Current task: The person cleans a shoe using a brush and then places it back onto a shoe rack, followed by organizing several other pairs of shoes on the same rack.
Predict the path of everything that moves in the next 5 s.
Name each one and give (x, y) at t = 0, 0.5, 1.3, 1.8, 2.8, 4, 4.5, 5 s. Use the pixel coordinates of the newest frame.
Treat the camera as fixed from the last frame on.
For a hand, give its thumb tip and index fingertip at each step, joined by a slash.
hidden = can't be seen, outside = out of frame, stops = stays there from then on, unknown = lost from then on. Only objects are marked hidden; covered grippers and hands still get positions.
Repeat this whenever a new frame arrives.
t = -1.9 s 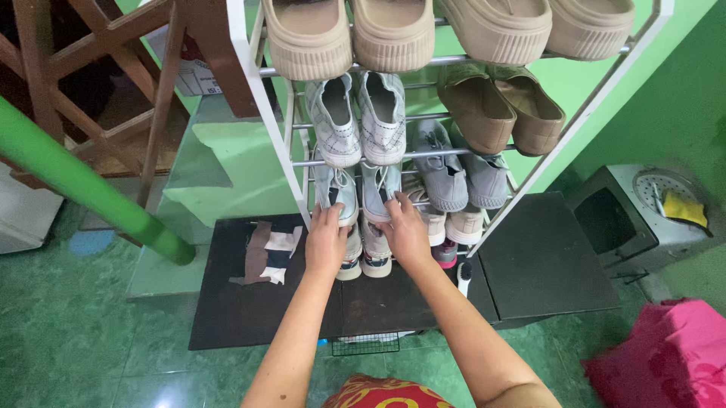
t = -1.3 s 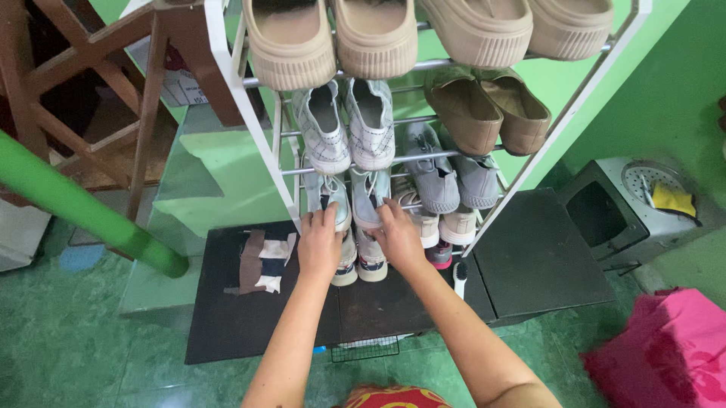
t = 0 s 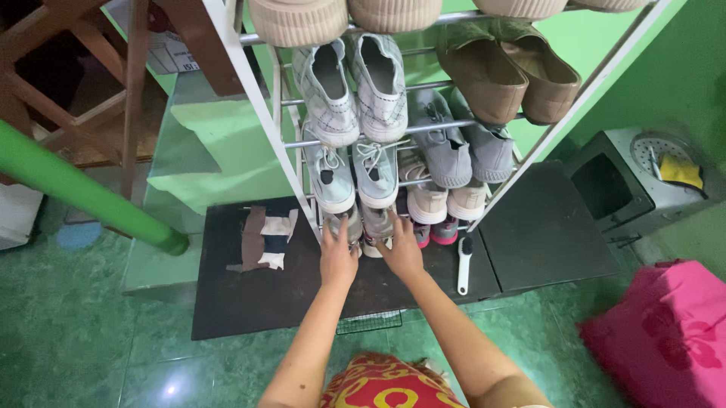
cream sneaker: (425, 199) (425, 199) (425, 199) (425, 199) (439, 206) (428, 213) stops
gray and pink sneaker: (421, 235) (421, 235) (421, 235) (421, 235) hidden (416, 243) (412, 249) (422, 248)
left hand: (357, 247)/(344, 216) (347, 240)/(339, 220) (368, 250)/(363, 222) (426, 233)/(413, 197) (437, 208)/(423, 196) (425, 260)/(411, 232) (419, 253)/(409, 233) (428, 245)/(419, 234)
right hand: (376, 243)/(391, 213) (378, 232)/(383, 211) (403, 237)/(411, 217) (481, 220)/(493, 202) (475, 202)/(487, 180) (441, 253)/(444, 226) (445, 245)/(446, 231) (458, 241)/(456, 228)

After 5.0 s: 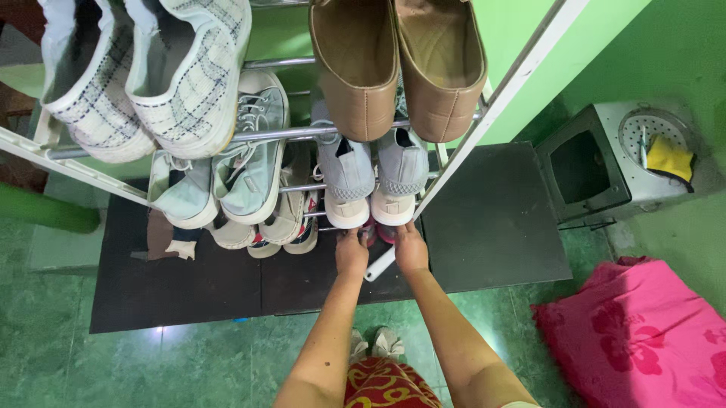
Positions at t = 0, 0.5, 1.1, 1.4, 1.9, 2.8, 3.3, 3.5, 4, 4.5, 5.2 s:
white shoe brush: (380, 265) (380, 265) (406, 250) (446, 240) (443, 232) (442, 243) stops
left hand: (366, 234)/(358, 221) (361, 240)/(347, 220) (363, 255)/(346, 227) (366, 249)/(349, 222) (367, 250)/(350, 223) (364, 259)/(345, 223) (285, 269)/(258, 245) (279, 262)/(252, 239) (274, 251)/(259, 231) (270, 253)/(252, 234) (255, 233)/(227, 211)
right hand: (397, 233)/(397, 218) (390, 248)/(391, 240) (391, 277)/(389, 263) (436, 267)/(427, 238) (449, 252)/(456, 226) (395, 232)/(401, 214) (327, 268)/(325, 244) (307, 256)/(315, 225) (297, 241)/(308, 222) (302, 247)/(314, 222) (295, 230)/(316, 208)

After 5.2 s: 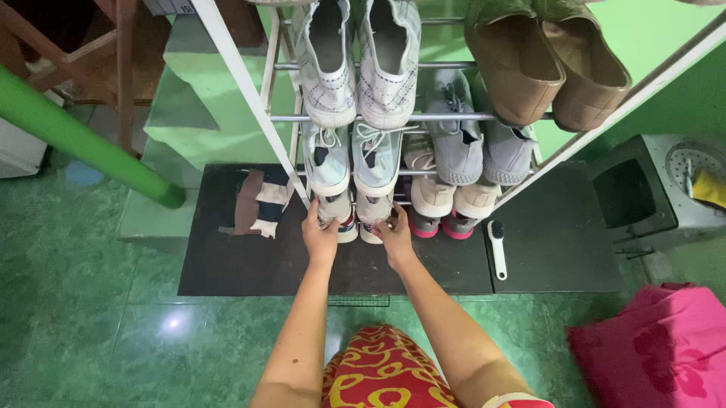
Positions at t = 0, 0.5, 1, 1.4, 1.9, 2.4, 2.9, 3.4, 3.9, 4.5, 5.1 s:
cream sneaker: (476, 199) (476, 199) (476, 199) (476, 193) (481, 193) (482, 193) (490, 192) (486, 198) stops
white plaid slip-on shoe: (388, 63) (388, 63) (388, 63) (388, 63) (388, 63) (388, 63) (388, 63) (388, 63) (388, 63) (398, 60) (403, 61)
left hand: (338, 218)/(317, 196) (337, 221)/(315, 198) (395, 232)/(385, 205) (440, 218)/(420, 181) (452, 210)/(416, 174) (444, 208)/(414, 175) (450, 209)/(416, 178) (441, 185)/(431, 166) (365, 121)/(328, 70) (361, 122)/(311, 79) (356, 120)/(312, 84)
right hand: (377, 219)/(393, 201) (379, 220)/(393, 201) (440, 219)/(446, 207) (473, 213)/(502, 193) (467, 211)/(508, 178) (471, 209)/(509, 179) (488, 207)/(518, 179) (503, 192)/(508, 185) (426, 159)/(445, 119) (379, 127)/(427, 71) (392, 126)/(418, 88)

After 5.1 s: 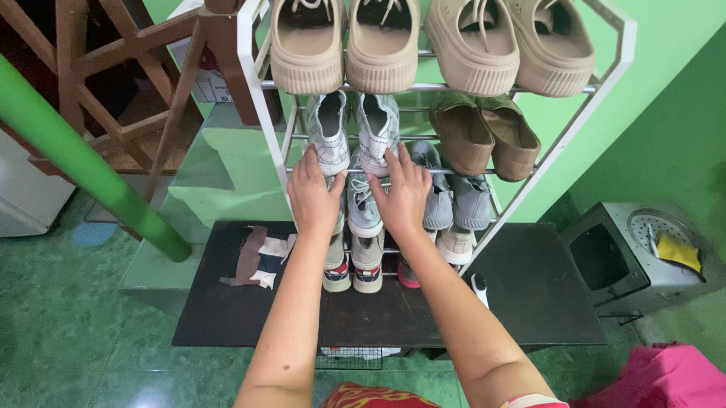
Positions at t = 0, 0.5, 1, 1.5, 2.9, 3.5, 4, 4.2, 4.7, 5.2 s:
white shoe brush: (480, 290) (480, 290) (480, 290) hidden (480, 289) (474, 295) (481, 287) (470, 279) (471, 271) (414, 263)
left hand: (344, 174)/(311, 146) (345, 175)/(309, 144) (374, 185)/(353, 148) (419, 188)/(422, 151) (432, 284)/(425, 258) (418, 294)/(421, 267) (412, 295)/(415, 266) (409, 297)/(411, 267) (389, 303)/(390, 271) (356, 302)/(355, 283)
right hand: (371, 178)/(389, 151) (371, 177)/(390, 148) (405, 181)/(427, 149) (459, 171)/(479, 135) (472, 306)/(486, 287) (467, 319)/(481, 301) (470, 308)/(480, 300) (456, 297)/(466, 288) (471, 296)/(483, 283) (424, 281)/(430, 264)

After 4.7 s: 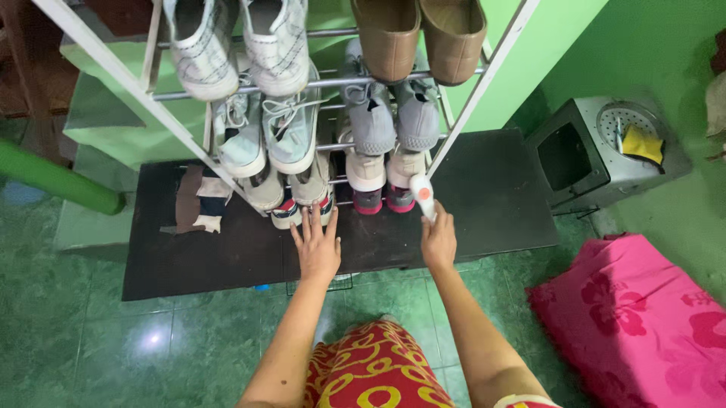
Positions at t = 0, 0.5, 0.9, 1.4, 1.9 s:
white shoe brush: (423, 196) (359, 195) (309, 223) (338, 222) (388, 245)
left hand: (338, 240)/(334, 208) (302, 244)/(299, 225) (293, 246)/(283, 222) (301, 243)/(305, 209) (309, 243)/(309, 208)
right hand: (427, 221)/(439, 206) (373, 214)/(376, 194) (327, 232)/(322, 211) (353, 233)/(350, 215) (388, 256)/(399, 244)

